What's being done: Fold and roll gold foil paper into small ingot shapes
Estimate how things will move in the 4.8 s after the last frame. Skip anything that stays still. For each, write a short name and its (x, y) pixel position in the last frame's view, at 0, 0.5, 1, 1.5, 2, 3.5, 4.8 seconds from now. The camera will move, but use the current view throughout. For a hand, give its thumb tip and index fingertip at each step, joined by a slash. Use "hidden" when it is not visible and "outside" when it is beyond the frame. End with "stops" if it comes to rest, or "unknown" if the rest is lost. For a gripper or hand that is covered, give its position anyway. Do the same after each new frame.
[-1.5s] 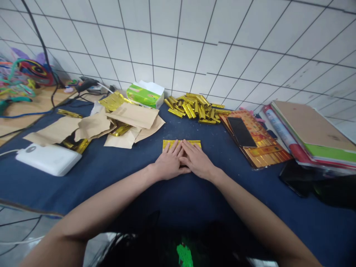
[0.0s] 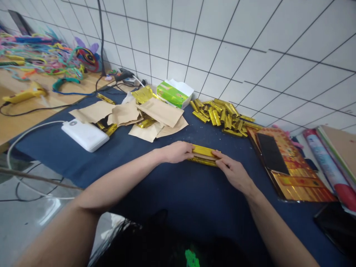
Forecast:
left hand: (193, 157)/(189, 161) (193, 156)/(191, 157) (192, 156)/(191, 156) (187, 156)/(198, 155) (204, 185)/(208, 157) (202, 194)/(204, 161) (192, 157)/(189, 158)
right hand: (216, 161)/(213, 166) (214, 161)/(214, 166) (213, 161)/(214, 165) (213, 161)/(211, 154) (212, 161)/(207, 153) (195, 172)/(201, 152) (201, 171)/(205, 153)

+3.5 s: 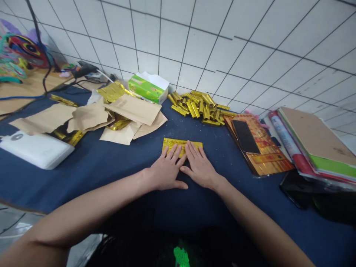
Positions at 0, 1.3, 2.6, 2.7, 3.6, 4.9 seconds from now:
left hand: (188, 187)/(187, 154) (174, 153)/(173, 154) (185, 181)/(181, 150) (185, 181)/(181, 150) (184, 180)/(181, 151) (190, 178)/(182, 144)

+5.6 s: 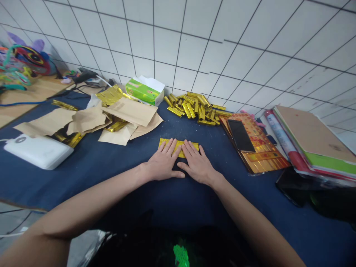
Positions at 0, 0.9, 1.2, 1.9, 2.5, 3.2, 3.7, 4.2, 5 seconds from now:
gold foil paper sheet: (180, 148) (178, 150) (180, 152) (184, 155) stops
left hand: (185, 176)/(181, 146) (180, 162)/(181, 153) (179, 164)/(182, 153) (175, 163)/(187, 153) (181, 166)/(186, 152) (181, 165)/(186, 150) (183, 167)/(186, 149) stops
right hand: (177, 164)/(182, 145) (185, 158)/(188, 162) (186, 153)/(191, 157) (191, 149)/(192, 155) (190, 149)/(192, 155) (188, 151)/(184, 142) (188, 152)/(184, 142) (188, 152)/(184, 142) (186, 178)/(188, 176)

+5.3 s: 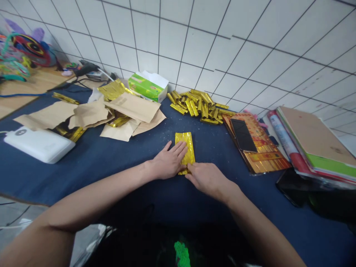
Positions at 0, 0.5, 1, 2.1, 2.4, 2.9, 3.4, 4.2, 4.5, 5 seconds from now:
gold foil paper sheet: (186, 153) (186, 153) (186, 153) (185, 154) (181, 153) (179, 151) (179, 151) (181, 153) stops
right hand: (187, 175)/(190, 174) (187, 177)/(189, 174) (190, 161)/(189, 163) (179, 124)/(175, 131) (184, 122)/(179, 128) (173, 145)/(167, 144) (185, 148)/(181, 139) unknown

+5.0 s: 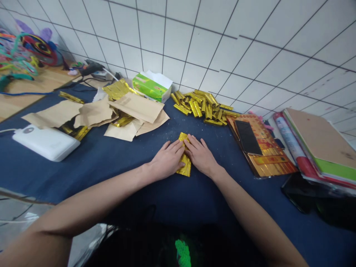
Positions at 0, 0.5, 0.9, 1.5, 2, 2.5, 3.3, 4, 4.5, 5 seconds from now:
left hand: (184, 162)/(186, 149) (184, 163)/(186, 150) (179, 162)/(184, 155) (179, 166)/(184, 160) (179, 171)/(186, 159) (179, 207)/(185, 174) (181, 210)/(185, 174) (184, 202)/(185, 175) (173, 164)/(181, 167) (169, 164)/(177, 167)

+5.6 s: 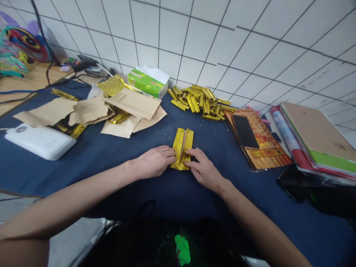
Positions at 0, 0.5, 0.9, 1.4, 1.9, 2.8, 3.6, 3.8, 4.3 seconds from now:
left hand: (170, 163)/(177, 163) (172, 163)/(177, 162) (174, 156)/(179, 157) (175, 154)/(176, 155) (175, 152)/(174, 154) (178, 152)/(177, 148) (178, 154)/(178, 149) (178, 155)/(176, 149) (176, 157)/(187, 152)
right hand: (192, 166)/(182, 165) (191, 162)/(185, 162) (190, 161)/(186, 162) (191, 158)/(189, 159) (192, 158)/(189, 158) (192, 157)/(189, 153) (193, 157)/(190, 154) (192, 156)/(190, 153) (192, 157)/(189, 158)

